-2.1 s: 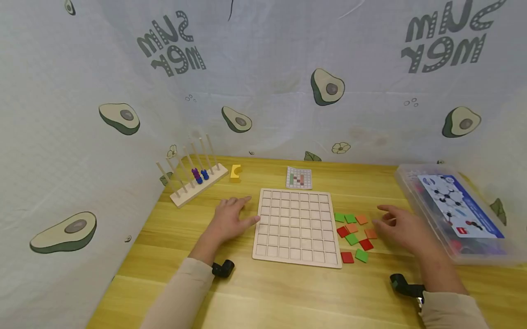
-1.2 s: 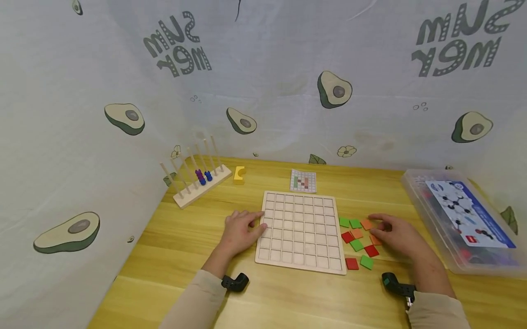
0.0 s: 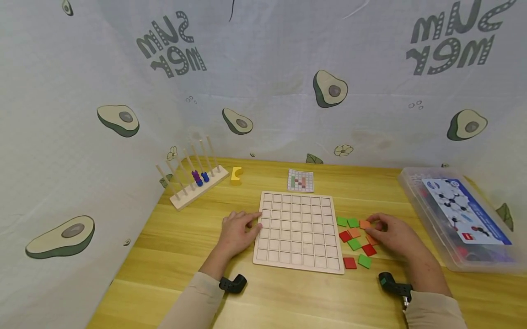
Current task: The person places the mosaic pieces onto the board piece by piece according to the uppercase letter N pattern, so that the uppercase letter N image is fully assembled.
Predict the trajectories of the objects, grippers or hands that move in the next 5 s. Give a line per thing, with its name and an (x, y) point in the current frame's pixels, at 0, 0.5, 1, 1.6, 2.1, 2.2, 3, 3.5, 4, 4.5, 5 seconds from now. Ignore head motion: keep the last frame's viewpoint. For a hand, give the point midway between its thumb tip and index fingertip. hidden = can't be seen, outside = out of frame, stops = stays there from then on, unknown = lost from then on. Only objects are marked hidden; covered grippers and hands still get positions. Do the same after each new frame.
orange square mosaic tile: (365, 225) (361, 221) (340, 221) (311, 214) (306, 216) stops
right hand: (379, 226) (373, 223) (352, 225) (323, 216) (319, 217) (319, 218) (318, 218) (328, 219) (355, 229) (386, 238) (387, 241)

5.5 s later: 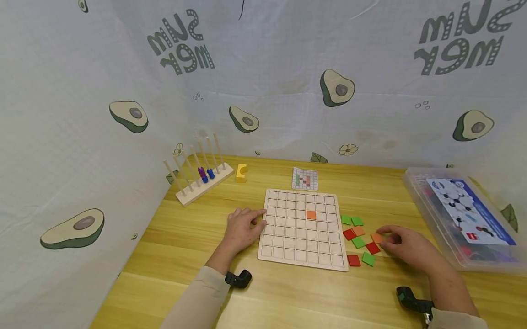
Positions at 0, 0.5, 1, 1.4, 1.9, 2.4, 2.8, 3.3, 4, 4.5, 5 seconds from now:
orange square mosaic tile: (376, 238) (377, 236) (359, 228) (341, 226) (322, 224) (314, 223) stops
right hand: (391, 240) (389, 238) (372, 232) (352, 231) (334, 228) (326, 227) (323, 226) (329, 226) (364, 234) (379, 234) (376, 234)

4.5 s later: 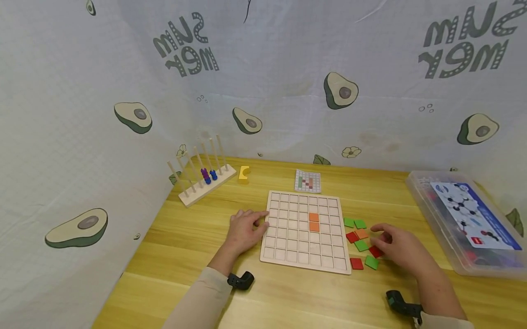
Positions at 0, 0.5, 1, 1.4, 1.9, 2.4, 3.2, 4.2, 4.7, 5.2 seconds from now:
orange square mosaic tile: (361, 234) (361, 234) (360, 233) (361, 234) (362, 234) (363, 234) (343, 232) (328, 238) (320, 237) (315, 236)
right hand: (382, 237) (379, 237) (375, 235) (375, 235) (375, 237) (376, 236) (356, 238) (340, 243) (332, 241) (328, 239)

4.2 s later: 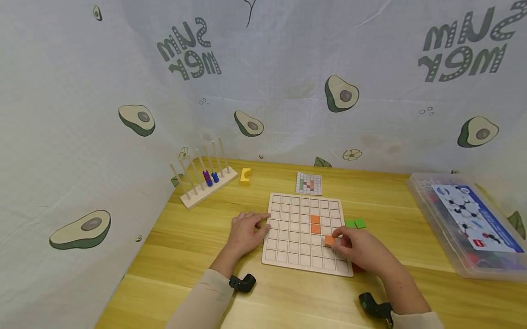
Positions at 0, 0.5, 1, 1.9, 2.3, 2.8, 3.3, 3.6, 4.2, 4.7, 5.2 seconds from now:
orange square mosaic tile: (329, 240) (322, 239) (316, 238) stops
red square mosaic tile: (353, 239) (353, 239) (353, 239) (353, 239) (353, 239) (355, 238) (354, 239) (353, 237) (332, 246) (319, 250) (317, 249)
right hand: (342, 245) (334, 243) (329, 241) (364, 236) (365, 242) (367, 243) (367, 242) (365, 241) (344, 251) (331, 255) (329, 254)

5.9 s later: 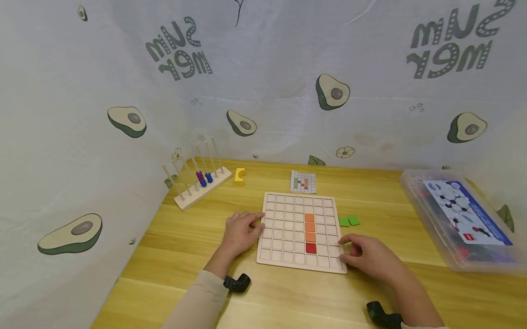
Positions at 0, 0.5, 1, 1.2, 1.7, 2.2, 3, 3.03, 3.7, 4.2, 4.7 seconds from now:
red square mosaic tile: (373, 251) (373, 251) (373, 251) (373, 251) (373, 249) (366, 247) (331, 244) (328, 244) (304, 238) (299, 236) (299, 236)
right hand: (350, 255) (377, 255) (386, 255) (385, 254) (385, 254) (378, 250) (340, 249) (339, 249) (315, 242) stops

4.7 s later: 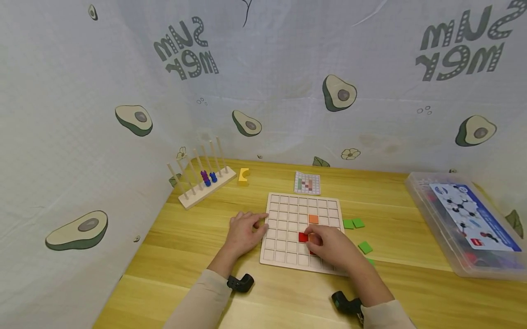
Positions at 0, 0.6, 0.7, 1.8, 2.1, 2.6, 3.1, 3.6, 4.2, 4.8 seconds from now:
red square mosaic tile: (356, 265) (356, 265) (356, 265) (356, 265) (356, 265) (356, 258) (330, 243) (310, 244) (295, 225) (292, 225)
right hand: (316, 242) (338, 250) (342, 253) (367, 262) (368, 269) (367, 263) (342, 250) (321, 249) (306, 230) (303, 229)

